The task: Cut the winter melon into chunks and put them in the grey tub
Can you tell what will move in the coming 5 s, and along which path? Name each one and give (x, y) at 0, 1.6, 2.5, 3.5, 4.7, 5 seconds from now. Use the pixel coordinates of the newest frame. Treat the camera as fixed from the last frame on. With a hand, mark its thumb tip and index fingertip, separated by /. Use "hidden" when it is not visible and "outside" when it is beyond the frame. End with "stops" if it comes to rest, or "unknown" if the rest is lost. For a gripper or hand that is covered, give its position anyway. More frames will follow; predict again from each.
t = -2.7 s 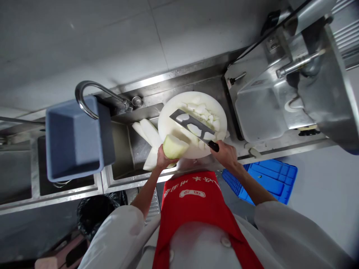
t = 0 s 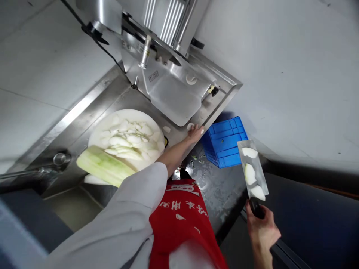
steel cleaver with black handle: (253, 175) (234, 166) (229, 166) hidden (11, 262) (55, 205)
small handful of melon chunks: (194, 129) hidden (170, 128) (37, 242) (34, 260) (39, 255)
right hand: (248, 200)/(258, 205) (234, 189)/(242, 192) (231, 189)/(239, 191) unknown

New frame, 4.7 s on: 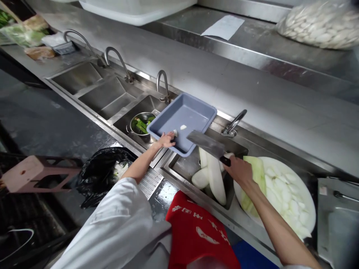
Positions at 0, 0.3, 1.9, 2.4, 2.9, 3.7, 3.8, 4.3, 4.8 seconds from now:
steel cleaver with black handle: (209, 146) (274, 182) (346, 268) (334, 245) (323, 241) (305, 234) (309, 237) (290, 210) (196, 136)
bunch of white melon chunks: (294, 208) (294, 208) (294, 208) (294, 208) (292, 202) (297, 206) (300, 208) (286, 178) (183, 127)
left hand: (175, 143)/(177, 135) (175, 141)/(177, 140) (305, 239)/(311, 235) (298, 229)/(297, 226) (299, 225)/(303, 219) (316, 229)/(323, 220) (322, 233)/(331, 224) (313, 204)/(318, 190) (187, 125)/(185, 119)
right hand: (226, 163)/(230, 164) (278, 209)/(284, 212) outside (337, 267)/(325, 268) unknown

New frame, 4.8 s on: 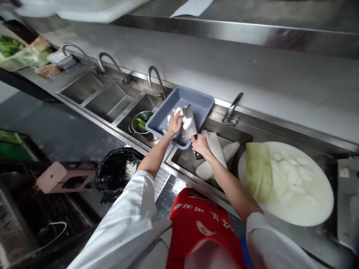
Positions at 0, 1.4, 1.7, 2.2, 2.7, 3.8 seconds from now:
steel cleaver with black handle: (190, 127) hidden (334, 246) (305, 205) (284, 192) (210, 148)
bunch of white melon chunks: (179, 120) (176, 132) stops
bunch of white melon slices: (286, 176) (286, 176) (286, 176) (287, 172) (283, 170) (202, 123)
left hand: (182, 117)/(179, 112) (198, 150)/(198, 150) (278, 178)/(278, 169) (296, 184)/(288, 169) (299, 189)/(296, 173) (217, 138)/(210, 124)

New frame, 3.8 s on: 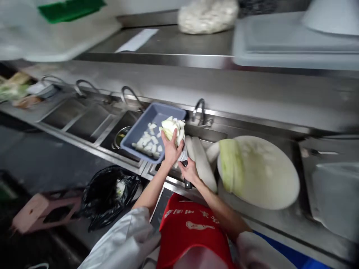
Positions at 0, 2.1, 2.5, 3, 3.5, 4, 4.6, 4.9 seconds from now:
steel cleaver with black handle: (181, 151) (236, 174) (272, 195) (295, 205) (294, 180) (280, 168) (269, 165) (240, 162)
bunch of white melon slices: (173, 129) (148, 137) stops
bunch of white melon chunks: (258, 155) (258, 155) (258, 155) (258, 155) (258, 158) (257, 156) (259, 153) (227, 143)
left hand: (184, 140)/(176, 129) (146, 159)/(136, 156) (149, 148)/(138, 143) (246, 154)/(247, 150) (271, 156)/(269, 152) (258, 153)/(250, 144) (278, 165)/(276, 155) (250, 154)/(246, 144)
right hand: (177, 162)/(179, 162) (241, 204)/(246, 192) (269, 224)/(271, 224) (292, 217)/(292, 227) (297, 193)/(298, 203) (280, 177)/(283, 182) (266, 178)/(267, 182) (237, 175)/(237, 177)

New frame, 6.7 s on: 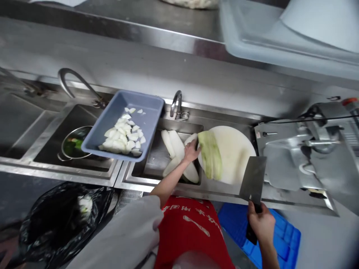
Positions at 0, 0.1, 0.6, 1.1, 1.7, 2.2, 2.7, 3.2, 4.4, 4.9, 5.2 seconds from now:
steel cleaver with black handle: (253, 185) (257, 185) (256, 161) (246, 159) (249, 161) (242, 156) (247, 160) (239, 153) (242, 154) (241, 159) (236, 153)
long pale green winter melon section: (210, 155) (209, 155) (226, 161) (220, 164) (217, 162) (214, 162) stops
left hand: (200, 147)/(195, 141) (213, 148)/(201, 140) (233, 167)/(232, 146) (221, 178)/(228, 159) (243, 157)/(240, 158) (242, 157)/(240, 158) (241, 158)/(239, 159) (240, 158)/(237, 159) stops
right hand: (249, 200)/(251, 207) (254, 203)/(256, 208) (263, 178)/(262, 179) (258, 174)/(254, 173) (260, 179)/(256, 178) (253, 173)/(250, 172) (258, 177)/(256, 178) (247, 168)/(246, 169) (249, 170)/(247, 170) (248, 174)/(248, 175) (242, 168)/(241, 168)

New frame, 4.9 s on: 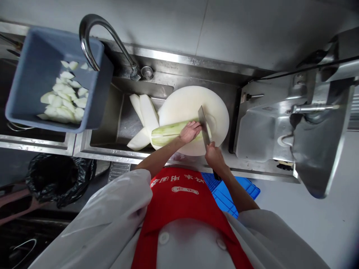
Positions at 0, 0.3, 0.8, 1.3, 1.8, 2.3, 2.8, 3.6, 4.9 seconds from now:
steel cleaver with black handle: (205, 130) (203, 123) (205, 134) (200, 122) (202, 130) (198, 118) (199, 126) (199, 135) (196, 126)
left hand: (201, 129)/(202, 130) (201, 130)/(201, 131) (200, 130)/(200, 131) (198, 130)/(198, 131) (198, 130)/(198, 131) (196, 131)/(196, 131) (196, 131)/(197, 131) (194, 132)/(195, 132) (192, 132)/(192, 132)
right hand: (208, 146)/(209, 147) (204, 140)/(205, 140) (209, 151)/(210, 152) (204, 139)/(205, 140) (205, 148)/(206, 149) (202, 136)/(202, 135) (202, 145)/(203, 145) (203, 152)/(204, 151) (200, 149)/(204, 149)

